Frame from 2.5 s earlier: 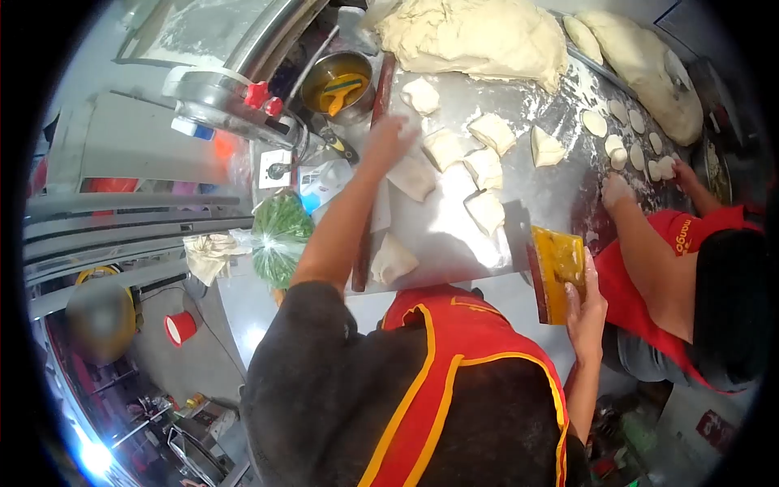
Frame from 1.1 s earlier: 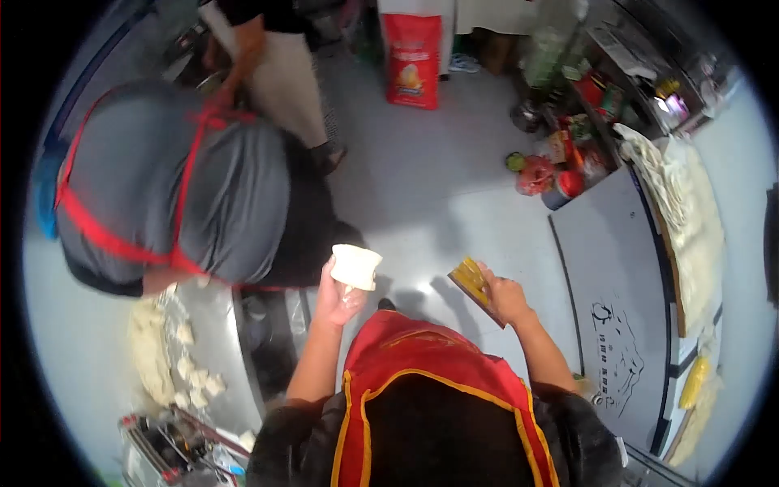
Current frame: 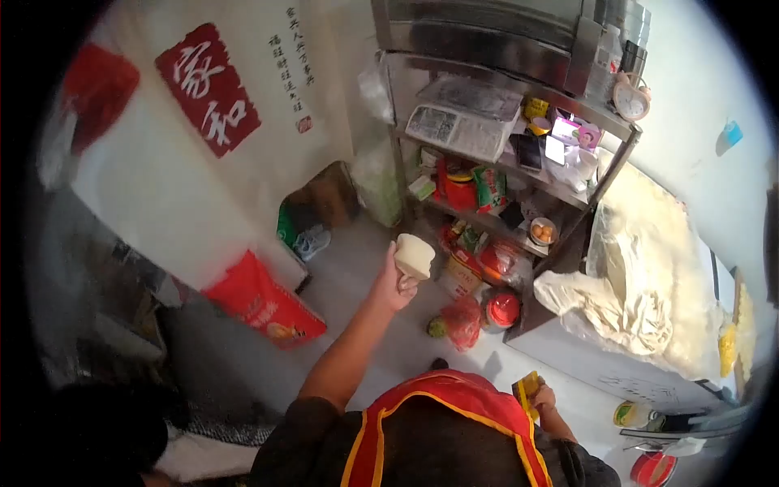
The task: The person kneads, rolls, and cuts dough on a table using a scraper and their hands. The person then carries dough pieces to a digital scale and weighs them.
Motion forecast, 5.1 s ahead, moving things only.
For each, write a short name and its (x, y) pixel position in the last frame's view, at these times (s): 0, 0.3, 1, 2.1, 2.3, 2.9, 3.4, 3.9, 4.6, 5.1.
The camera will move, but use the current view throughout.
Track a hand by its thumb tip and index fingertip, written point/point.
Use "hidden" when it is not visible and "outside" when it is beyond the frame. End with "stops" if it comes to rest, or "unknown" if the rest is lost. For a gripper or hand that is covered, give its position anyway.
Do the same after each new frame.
yellow dough scraper: (527, 394) (516, 347) (490, 314) (469, 121) (450, 85) (431, 78) (449, 89) (471, 168) (509, 232) (502, 400)
cut dough piece: (414, 256) (427, 146) (463, 99) (465, 101) (466, 100) (457, 92) (452, 92) (452, 92) (474, 98) (495, 209)
left hand: (391, 243)/(416, 256) (420, 125)/(424, 139) (452, 83)/(451, 77) (459, 98)/(459, 97) (460, 99)/(458, 96) (448, 99)/(445, 98) (423, 93)/(424, 97) (428, 82)/(429, 82) (476, 102)/(478, 94) (487, 188)/(495, 215)
right hand: (529, 397)/(539, 379) (522, 348)/(534, 331) (496, 317)/(516, 306) (476, 128)/(487, 110) (460, 100)/(458, 77) (443, 90)/(441, 78) (462, 100)/(454, 80) (485, 172)/(493, 152) (504, 243)/(530, 234) (494, 411)/(520, 408)

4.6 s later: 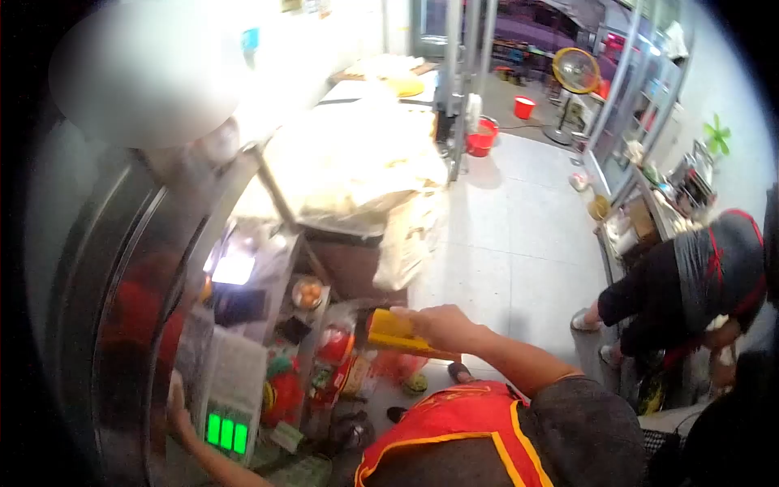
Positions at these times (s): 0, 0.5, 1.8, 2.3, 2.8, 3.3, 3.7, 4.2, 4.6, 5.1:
yellow dough scraper: (399, 332) (540, 285) (657, 191) (685, 209) (687, 223) (689, 225) (687, 222) (665, 212) (629, 218) (523, 227)
cut dough piece: (175, 390) (354, 360) (626, 183) (674, 200) (696, 224) (695, 233) (695, 233) (695, 233) (695, 233) hidden
cut dough piece: hidden hidden (681, 224) (681, 224) (681, 224) (681, 224) (684, 221) (674, 211) (654, 229) (629, 304)
left hand: (181, 388)/(166, 382) (331, 373)/(358, 359) (625, 173)/(628, 184) (674, 194)/(673, 199) (697, 221)/(695, 225) (688, 227)/(688, 229) (685, 222)/(686, 222) (678, 208)/(676, 216) (663, 233)/(651, 230) (639, 312)/(625, 301)
right hand: (415, 334)/(396, 307) (549, 286)/(539, 268) (661, 197)/(666, 198) (687, 211)/(690, 216) (688, 222)/(691, 227) (689, 223)/(693, 228) (687, 220)/(691, 226) (663, 211)/(667, 216) (622, 212)/(625, 217) (520, 225)/(512, 223)

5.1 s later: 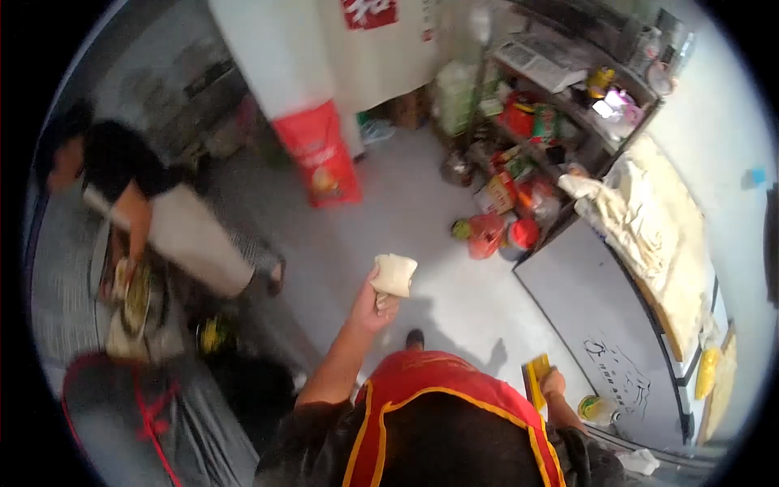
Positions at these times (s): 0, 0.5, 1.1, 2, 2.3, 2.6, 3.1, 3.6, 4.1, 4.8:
yellow dough scraper: (536, 380) (530, 297) (522, 228) (555, 113) (551, 93) (548, 85) (548, 87) stops
cut dough piece: (393, 275) (491, 97) (519, 71) (543, 48) (543, 48) (543, 48) (544, 50) (544, 49) stops
left hand: (376, 261)/(404, 270) (486, 84)/(493, 94) (551, 44)/(543, 42) (533, 39)/(532, 43) (535, 40)/(538, 43) (541, 33)/(543, 28) (546, 47)/(547, 51) (544, 47)/(547, 48) (539, 36)/(542, 32) (541, 42)/(548, 39)
right hand: (542, 375)/(549, 370) (534, 300)/(540, 301) (524, 231)/(531, 236) (559, 112)/(566, 115) (556, 92)/(563, 95) (552, 85)/(560, 86) (553, 87)/(561, 88) (554, 91)/(561, 91) stops

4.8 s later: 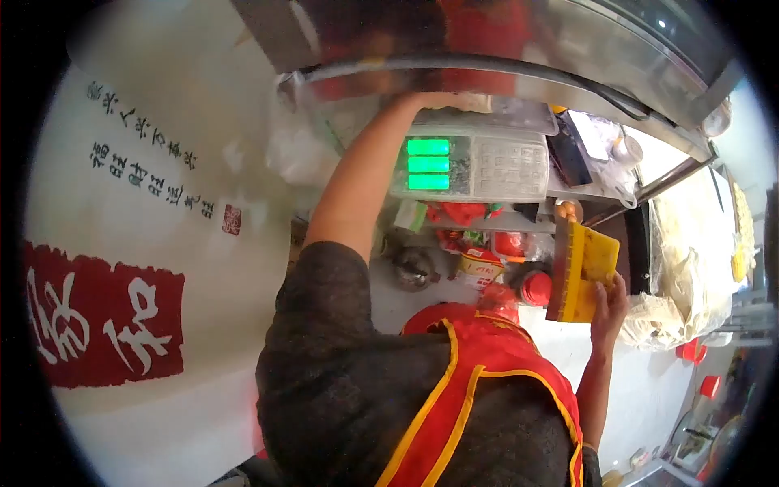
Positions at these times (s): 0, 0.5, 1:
yellow dough scraper: (583, 272) (616, 296) (633, 401)
cut dough piece: (472, 102) (498, 96) hidden
left hand: (484, 110)/(469, 72) (492, 98)/(481, 86) (611, 314)/(606, 318)
right hand: (599, 284)/(604, 269) (620, 312)/(629, 302) (630, 416)/(632, 409)

